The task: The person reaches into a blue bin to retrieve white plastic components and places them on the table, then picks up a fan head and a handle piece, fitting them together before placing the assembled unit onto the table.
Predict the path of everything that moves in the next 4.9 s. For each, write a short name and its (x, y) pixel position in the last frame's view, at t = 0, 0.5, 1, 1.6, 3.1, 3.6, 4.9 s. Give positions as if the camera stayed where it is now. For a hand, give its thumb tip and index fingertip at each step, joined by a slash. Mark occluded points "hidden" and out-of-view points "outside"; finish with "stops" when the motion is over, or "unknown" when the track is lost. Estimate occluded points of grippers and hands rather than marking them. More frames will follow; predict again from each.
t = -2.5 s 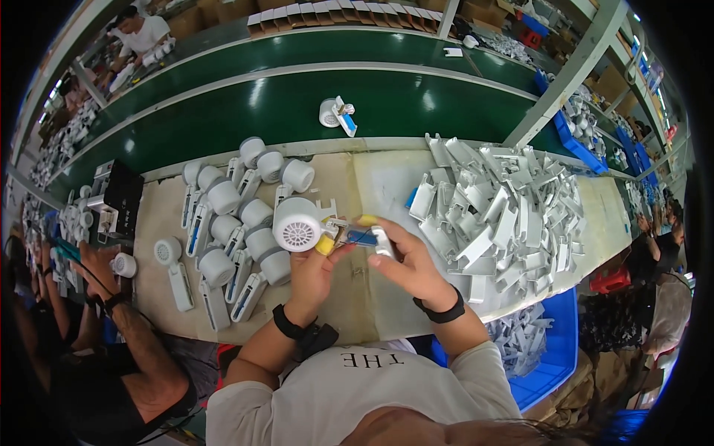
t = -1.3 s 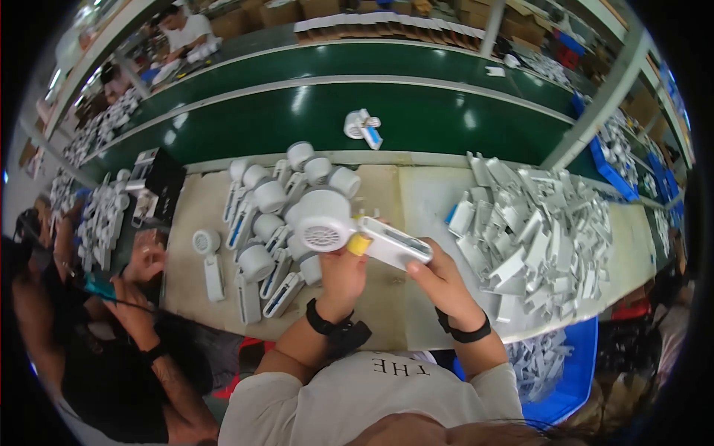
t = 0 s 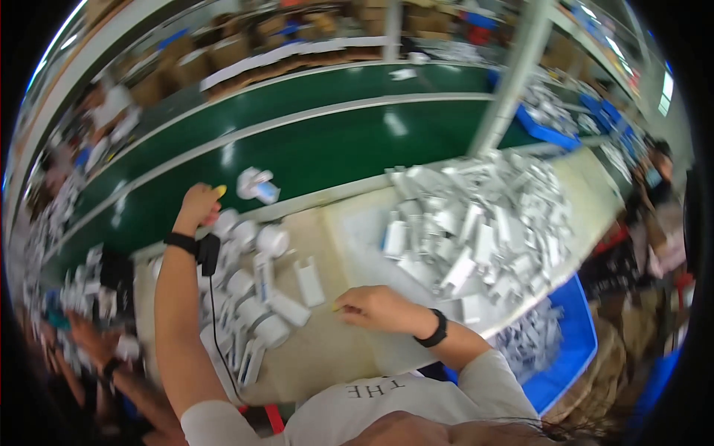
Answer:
white round fan head: (249, 184) (298, 173) (413, 287) (432, 279) (374, 289) (343, 271) (324, 280)
white fan handle with blue battery: (266, 191) (288, 185) (378, 310) (372, 315) (359, 338) (398, 294) (375, 278)
white plastic handle cover: hidden hidden hidden hidden hidden (474, 232) (375, 285)
left hand: (218, 190)/(215, 196) (264, 168)/(264, 164) (317, 275)/(326, 264) (375, 284)/(386, 281) (362, 317)/(369, 311) (348, 283)/(352, 264) (352, 277)/(347, 257)
right hand: (347, 316)/(341, 305) (361, 293)/(361, 265) (380, 318)/(376, 254) (422, 300)/(432, 246) (427, 290)/(422, 268) (470, 242)/(486, 220) (383, 294)/(378, 269)

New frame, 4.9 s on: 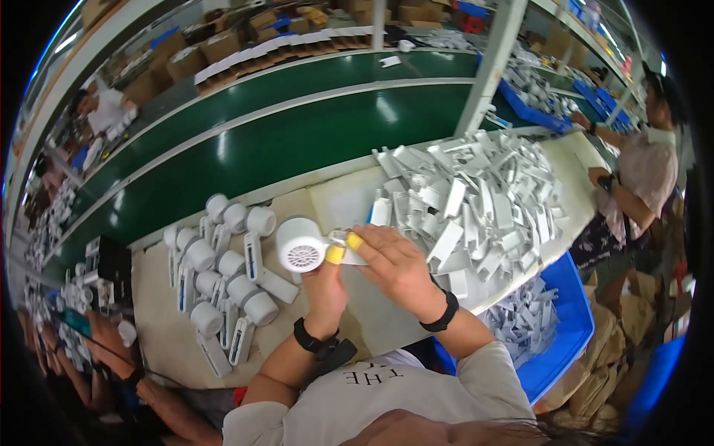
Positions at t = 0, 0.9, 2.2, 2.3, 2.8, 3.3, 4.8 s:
white round fan head: (300, 244) (272, 240) hidden hidden hidden hidden hidden
white fan handle with blue battery: (348, 242) (334, 261) hidden hidden hidden hidden hidden
white plastic handle cover: (355, 256) (327, 270) hidden hidden hidden hidden hidden
white fan handle with blue battery: hidden hidden (469, 113) (469, 113) hidden hidden (445, 123)
left hand: (333, 251)/(328, 233) (307, 254)/(307, 239) (300, 314)/(301, 301) (324, 307)/(326, 293) (366, 268)/(370, 260) (366, 272)/(368, 268) (368, 292)/(376, 283)
right hand: (364, 267)/(356, 239) (347, 287)/(352, 275) (469, 172)/(466, 163) (464, 192)/(459, 178) (369, 292)/(355, 276) (332, 265)/(325, 257) (449, 130)/(443, 121)

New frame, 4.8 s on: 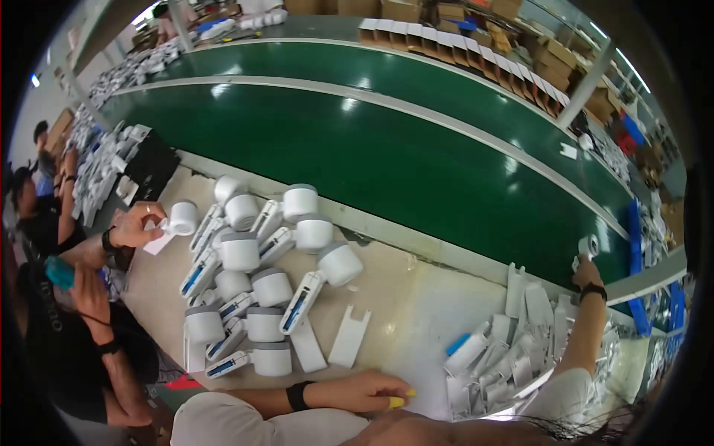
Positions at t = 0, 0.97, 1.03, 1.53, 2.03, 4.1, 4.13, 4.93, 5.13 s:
white round fan head: (588, 246) (403, 359) (398, 358) (405, 399) (439, 403) (407, 353) (406, 351) (357, 328) (358, 332)
white fan handle with blue battery: (580, 263) (420, 374) (410, 389) (361, 418) (351, 409) (376, 417) (377, 417) (398, 390) (400, 389)
white plastic handle cover: hidden hidden hidden hidden hidden hidden hidden (452, 424) (396, 417)
left hand: (395, 402)/(410, 395) (420, 378)/(431, 343) (412, 375)/(425, 345) (364, 365)/(403, 378) (381, 384)/(392, 383) (387, 379)/(407, 376) (388, 375)/(409, 372) (375, 352)/(396, 345) (375, 355)/(396, 348)
right hand: (579, 275)/(580, 260) (411, 376)/(443, 351) (397, 391)/(438, 362) (393, 403)/(442, 359) (425, 413)/(461, 381) (490, 424)/(486, 405) (491, 425)/(484, 407) (460, 425)/(464, 412) (403, 427)/(407, 405)

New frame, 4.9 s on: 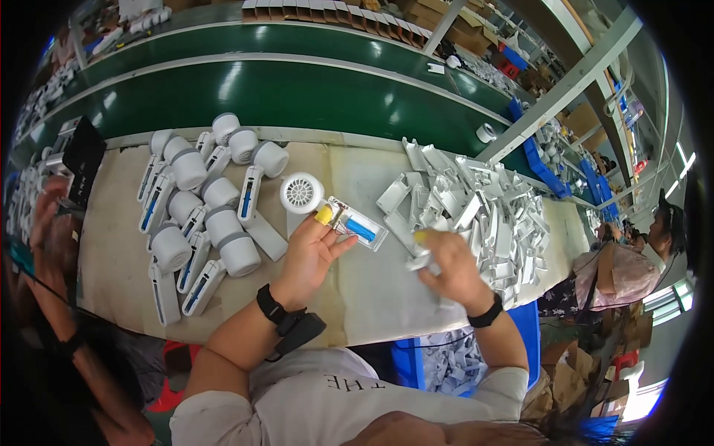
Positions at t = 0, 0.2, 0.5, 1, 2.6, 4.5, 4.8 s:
white round fan head: (301, 193) (302, 195) (300, 195) (312, 204) (282, 185) hidden hidden
white plastic handle cover: (422, 261) (370, 268) (374, 268) (391, 242) (342, 239) hidden hidden
white round fan head: (486, 133) (486, 133) (486, 133) (486, 133) (486, 133) (443, 111) (447, 80)
white fan handle with blue battery: hidden hidden hidden hidden (483, 135) hidden (417, 114)
left hand: (323, 212)/(337, 206) (325, 214)/(338, 208) (322, 213)/(335, 205) (336, 222)/(344, 211) (313, 214)/(325, 194) (176, 169)/(184, 129) (344, 117)/(352, 100)
right hand: (429, 264)/(423, 237) (382, 280)/(372, 244) (383, 280)/(373, 244) (384, 260)/(390, 220) (352, 253)/(367, 253) (424, 128)/(423, 107) (430, 97)/(428, 78)

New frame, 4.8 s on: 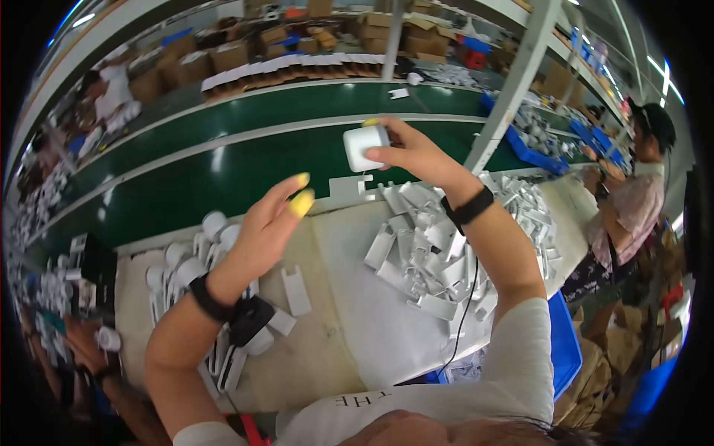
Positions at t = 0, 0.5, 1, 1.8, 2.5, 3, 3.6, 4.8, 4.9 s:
white round fan head: (366, 147) (364, 257) (376, 300) (361, 309) (320, 290) (298, 299) (289, 311) (264, 328) (263, 328)
white fan handle with blue battery: (351, 190) (325, 317) (320, 343) (341, 326) (339, 342) (347, 317) (326, 314) (331, 323) (330, 325)
white plastic handle cover: hidden hidden hidden hidden (425, 304) (373, 323) (349, 336) (328, 331) (327, 333)
left hand: (295, 208)/(300, 186) (322, 289)/(318, 267) (320, 312)/(330, 303) (355, 334)/(348, 316) (328, 312)/(344, 306) (325, 310)/(329, 297) (316, 318)/(317, 304) (303, 324)/(302, 302) (301, 324)/(301, 302)
right hand: (369, 155)/(367, 129) (391, 242)/(356, 241) (377, 328)/(371, 276) (377, 324)/(353, 281) (427, 312)/(425, 293) (378, 336)/(374, 297) (350, 344)/(340, 316) (342, 338)/(339, 323) (342, 339)/(339, 324)

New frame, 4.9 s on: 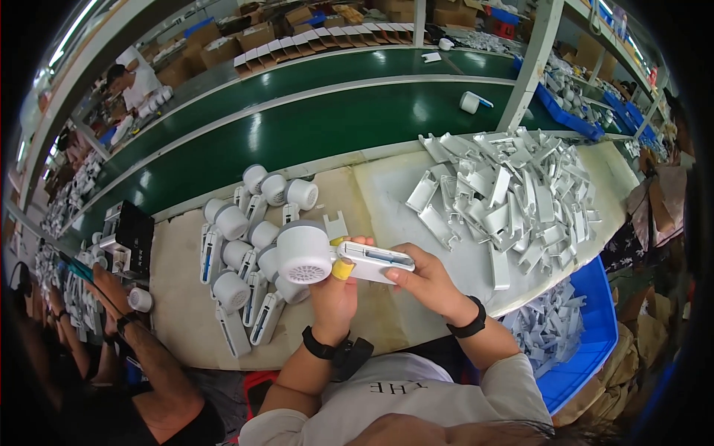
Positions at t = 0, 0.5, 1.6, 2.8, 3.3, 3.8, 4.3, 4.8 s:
white round fan head: (305, 253) (293, 249) (315, 246) (330, 254) (326, 250) (319, 257) (303, 247) (313, 234)
white fan handle with blue battery: (376, 254) (367, 252) (363, 248) (371, 250) (372, 244) (360, 249) (379, 254) (380, 255)
white plastic handle cover: (371, 270) (364, 266) (370, 270) (376, 290) (384, 263) (372, 265) stops
left hand: (345, 258)/(345, 237) (335, 256)/(330, 234) (334, 255)/(356, 237) (360, 282)/(355, 247) (359, 255)/(357, 234) (358, 261)/(348, 242) (341, 258)/(328, 235) (347, 252)/(349, 232)
right hand: (387, 276)/(384, 263) (379, 281)/(389, 250) (388, 279)/(382, 257) (397, 296)/(383, 265) (401, 274)/(391, 243) (381, 277)/(376, 241) (394, 278)/(396, 274) (386, 289)/(396, 277)

